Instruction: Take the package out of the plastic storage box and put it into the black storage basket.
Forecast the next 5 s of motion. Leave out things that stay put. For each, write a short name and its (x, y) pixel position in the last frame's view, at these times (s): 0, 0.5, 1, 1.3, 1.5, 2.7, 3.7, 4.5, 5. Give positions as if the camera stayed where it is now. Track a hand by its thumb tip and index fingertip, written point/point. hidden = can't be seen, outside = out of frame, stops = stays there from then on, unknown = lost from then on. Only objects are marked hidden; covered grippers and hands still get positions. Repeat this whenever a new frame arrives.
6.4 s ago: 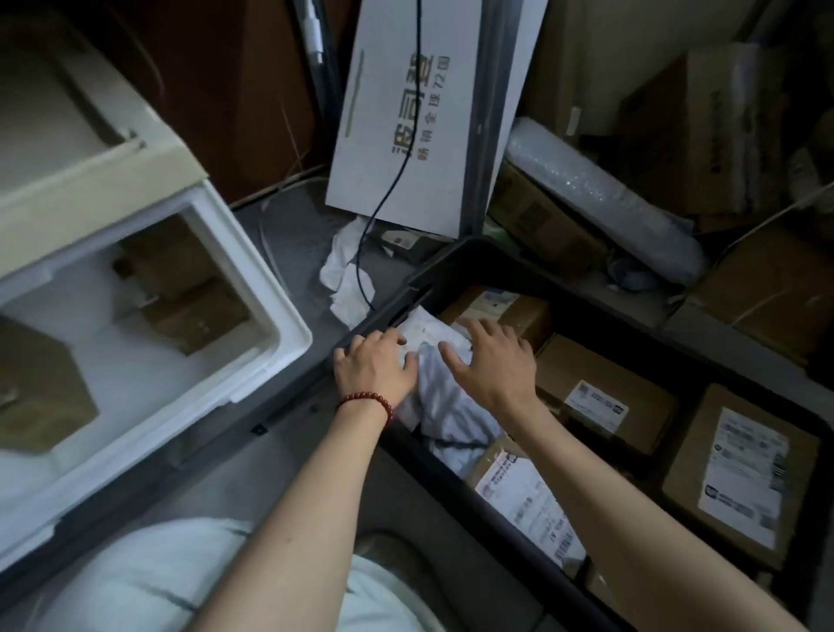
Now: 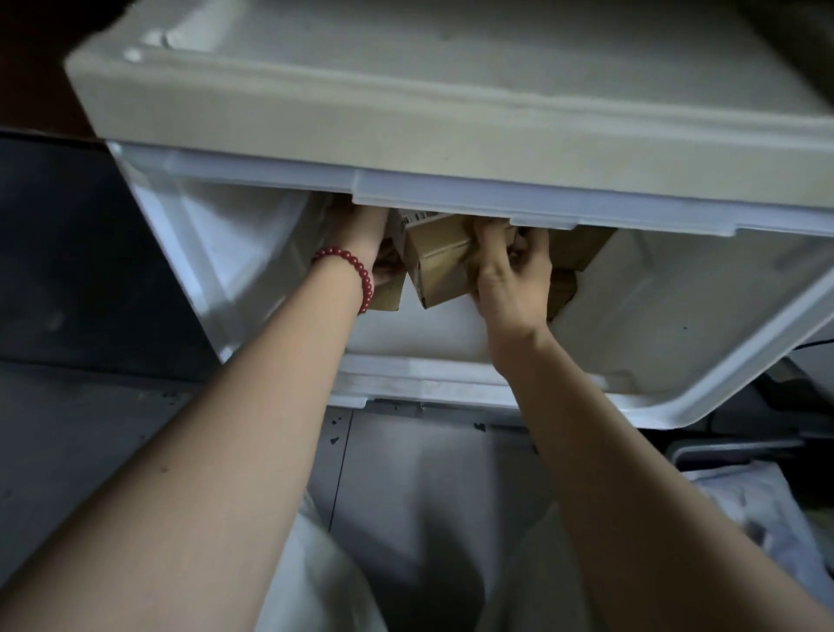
flat cardboard parcel with white label: (440, 254) (465, 290) (437, 399) (405, 398) (429, 377) (439, 346) (416, 356) (430, 365) (455, 382)
left hand: (390, 190)/(390, 202) (453, 233)/(386, 217) (431, 421)/(366, 341) (412, 438)/(351, 376) (431, 469)/(356, 356) (386, 381)/(356, 349) (392, 386)/(324, 318) (392, 389)/(337, 330) (435, 427)/(364, 326)
right hand: (479, 202)/(490, 200) (510, 292)/(514, 273) (507, 418)/(495, 378) (476, 404)/(506, 380) (489, 377)/(520, 371) (548, 342)/(521, 341) (572, 358)/(506, 340) (534, 355)/(514, 373) (538, 368)/(562, 311)

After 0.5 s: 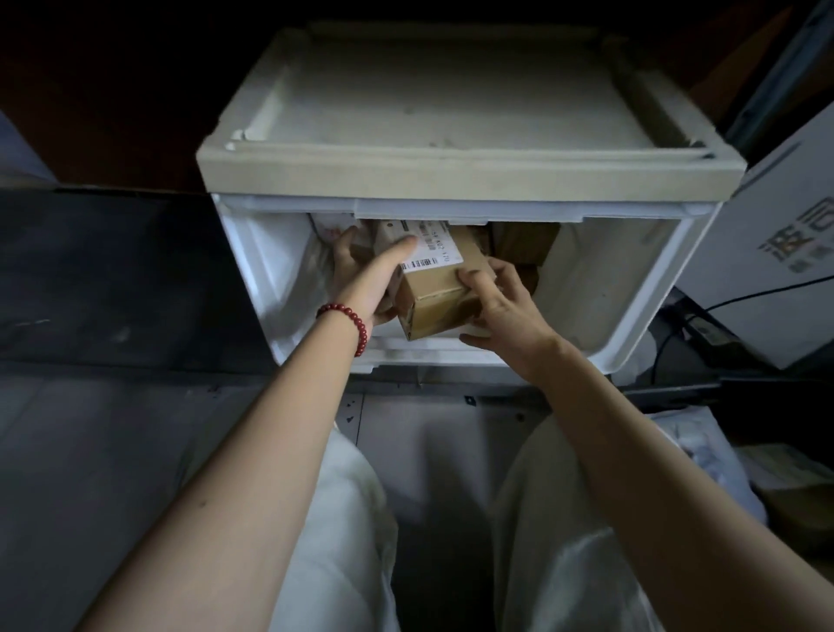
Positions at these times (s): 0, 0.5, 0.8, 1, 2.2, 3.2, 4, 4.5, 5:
flat cardboard parcel with white label: (437, 276) (419, 346) (396, 346) (411, 331) (418, 313) (403, 322) (414, 327) (426, 327) (647, 286)
left hand: (421, 235)/(377, 230) (409, 346)/(368, 311) (396, 346)/(359, 327) (409, 369)/(362, 315) (382, 330)/(362, 314) (386, 333)/(340, 295) (386, 336)/(349, 302) (405, 332)/(365, 290) (660, 294)/(598, 224)
right hand: (462, 271)/(468, 261) (459, 345)/(453, 326) (440, 340)/(466, 333) (445, 320)/(473, 325) (486, 300)/(475, 306) (507, 312)/(465, 307) (480, 311)/(472, 329) (469, 306)/(493, 279) (725, 286)/(756, 228)

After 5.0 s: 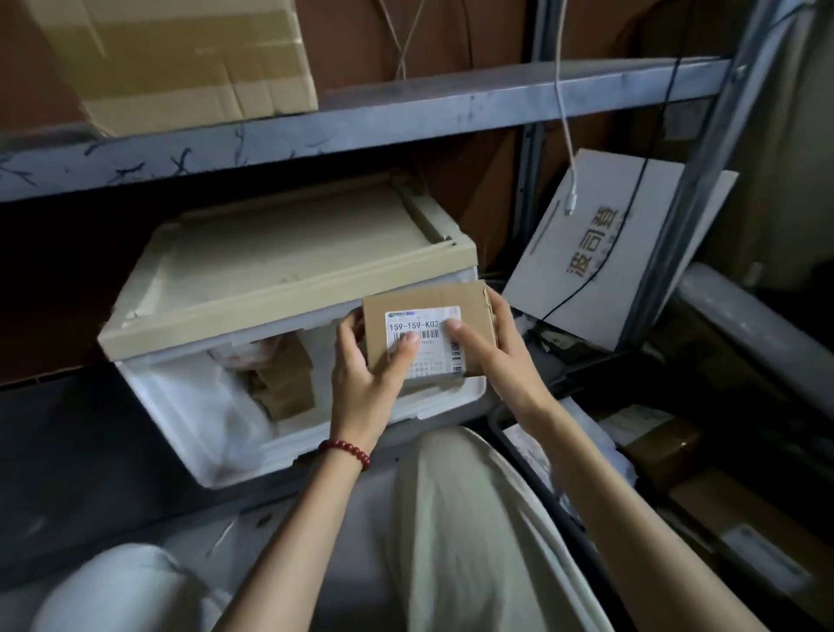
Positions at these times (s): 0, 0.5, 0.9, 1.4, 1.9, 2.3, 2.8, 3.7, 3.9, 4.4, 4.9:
flat cardboard parcel with white label: (429, 332) (612, 372) (706, 472) (736, 562) (715, 559) (735, 558) (735, 558) hidden hidden hidden hidden
small cardboard parcel with red-and-white tape: (245, 353) (245, 353) (245, 353) (245, 353) (245, 353) (245, 353) (245, 353) (245, 353) (245, 353) (245, 353) (262, 351)
left hand: (419, 337)/(380, 307) (631, 401)/(565, 343) (725, 493)/(659, 413) (750, 574)/(704, 487) (710, 542)/(694, 496) (631, 473)/(611, 439) (442, 372)/(431, 358) (258, 407)/(238, 384) (250, 387)/(226, 361) (271, 365)/(232, 334) (259, 362)/(228, 340)
right hand: (451, 322)/(469, 284) (629, 383)/(668, 347) (730, 481)/(782, 464) (748, 553)/(830, 559) (730, 562)/(786, 544) (670, 495)/(697, 471) (483, 391)/(493, 357) (300, 389)/(317, 356) (303, 384)/(316, 351) (280, 368)/(293, 329) (281, 367)/(291, 332)

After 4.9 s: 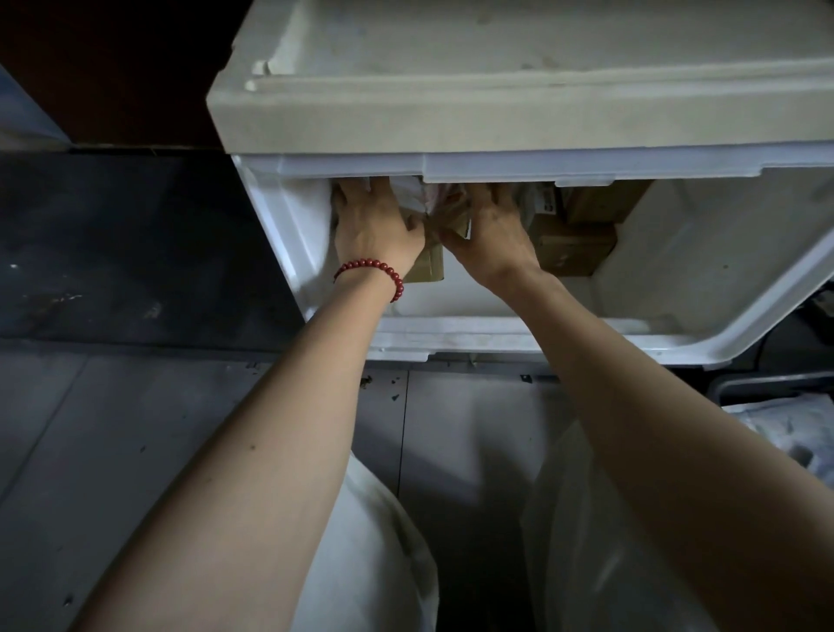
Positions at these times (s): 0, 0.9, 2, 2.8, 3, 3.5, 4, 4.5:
small cardboard parcel with red-and-white tape: (417, 195) (437, 206) (459, 313) (508, 356) (508, 360) (521, 364) (512, 384) (487, 401)
left hand: (409, 211)/(372, 163) (439, 235)/(388, 185) (460, 338)/(398, 276) (488, 419)/(426, 304) (494, 421)/(421, 308) (531, 412)/(466, 315) (507, 371)/(456, 301) (516, 394)/(436, 306)
right hand: (437, 227)/(460, 176) (449, 245)/(473, 189) (505, 356)/(505, 303) (539, 346)/(550, 294) (534, 340)/(558, 295) (526, 338)/(514, 316) (540, 339)/(535, 317) (535, 338)/(541, 325)

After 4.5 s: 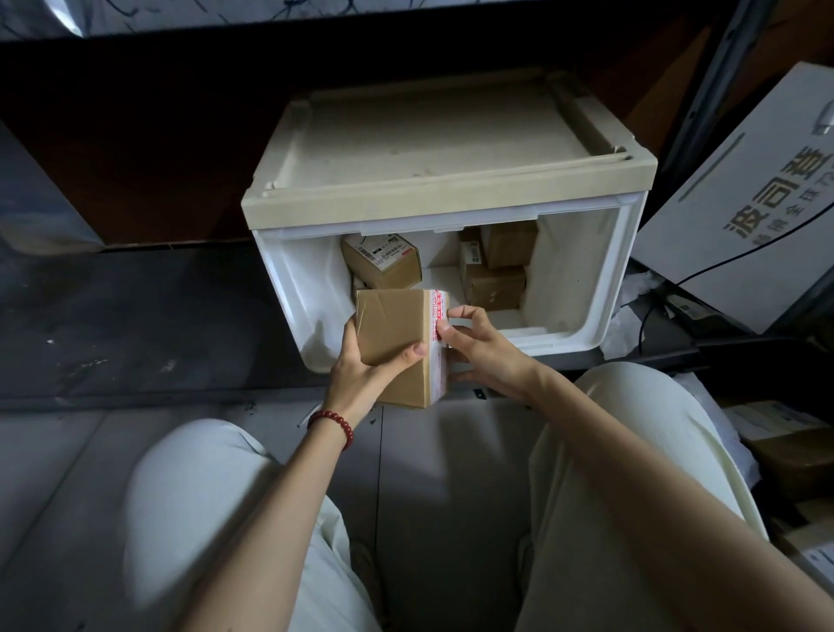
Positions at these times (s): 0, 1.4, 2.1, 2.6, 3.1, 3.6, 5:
small cardboard parcel with red-and-white tape: (401, 347) (422, 332) (421, 343) (464, 318) (585, 286) (783, 329) outside
left hand: (422, 347)/(379, 311) (416, 332)/(395, 314) (416, 329)/(392, 324) (472, 308)/(438, 270) (613, 273)/(574, 218) (830, 332)/(789, 249) outside
right hand: (439, 321)/(447, 318) (453, 302)/(453, 302) (430, 322)/(458, 310) (474, 298)/(492, 278) (628, 273)/(651, 243) outside outside

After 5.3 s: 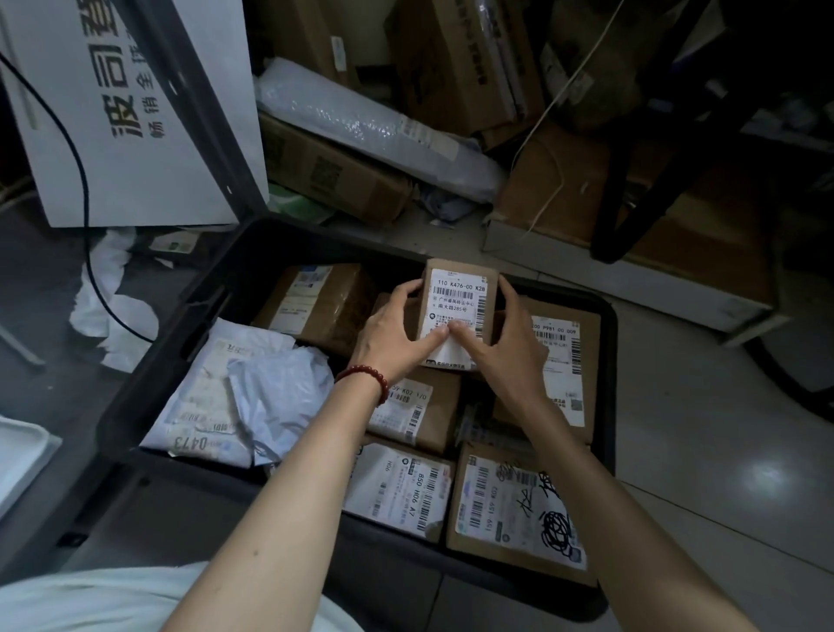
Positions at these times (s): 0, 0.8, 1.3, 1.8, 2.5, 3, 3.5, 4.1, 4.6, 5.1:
small cardboard parcel with red-and-white tape: (457, 314) (471, 327) (471, 328) (471, 328) hidden hidden hidden hidden hidden hidden
left hand: (447, 322)/(419, 276) (448, 357)/(437, 311) (258, 415)/(235, 381) outside outside outside outside outside outside outside
right hand: (453, 317)/(500, 273) (472, 334)/(503, 297) (311, 386)/(324, 334) outside outside outside outside outside outside outside

